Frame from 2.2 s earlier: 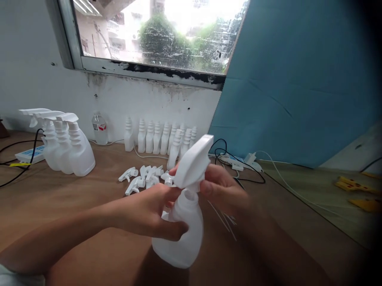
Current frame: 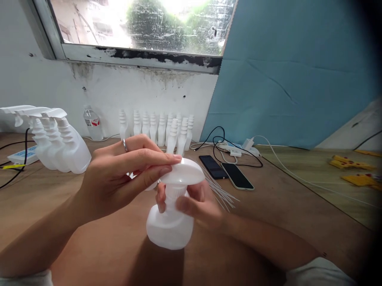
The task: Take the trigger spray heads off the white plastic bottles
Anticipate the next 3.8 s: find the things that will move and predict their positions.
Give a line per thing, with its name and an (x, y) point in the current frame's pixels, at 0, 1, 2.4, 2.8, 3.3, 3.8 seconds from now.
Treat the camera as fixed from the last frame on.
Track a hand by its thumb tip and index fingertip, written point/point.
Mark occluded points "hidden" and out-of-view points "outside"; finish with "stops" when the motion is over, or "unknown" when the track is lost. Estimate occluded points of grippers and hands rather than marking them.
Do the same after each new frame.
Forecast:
white plastic bottle: (171, 221) (172, 224) (184, 211) (155, 165) (92, 151) (84, 150)
white trigger spray head: (181, 173) (182, 178) (220, 156) (164, 117) (80, 115) (67, 115)
left hand: (165, 170)/(184, 161) (164, 172)/(187, 164) (175, 182)/(174, 193) (142, 181)/(139, 168) (97, 158)/(83, 158) (91, 157)/(73, 160)
right hand: (176, 197)/(167, 192) (179, 198)/(168, 191) (199, 178)/(188, 181) (212, 143)/(201, 115) (272, 125)/(251, 102) (277, 130)/(252, 110)

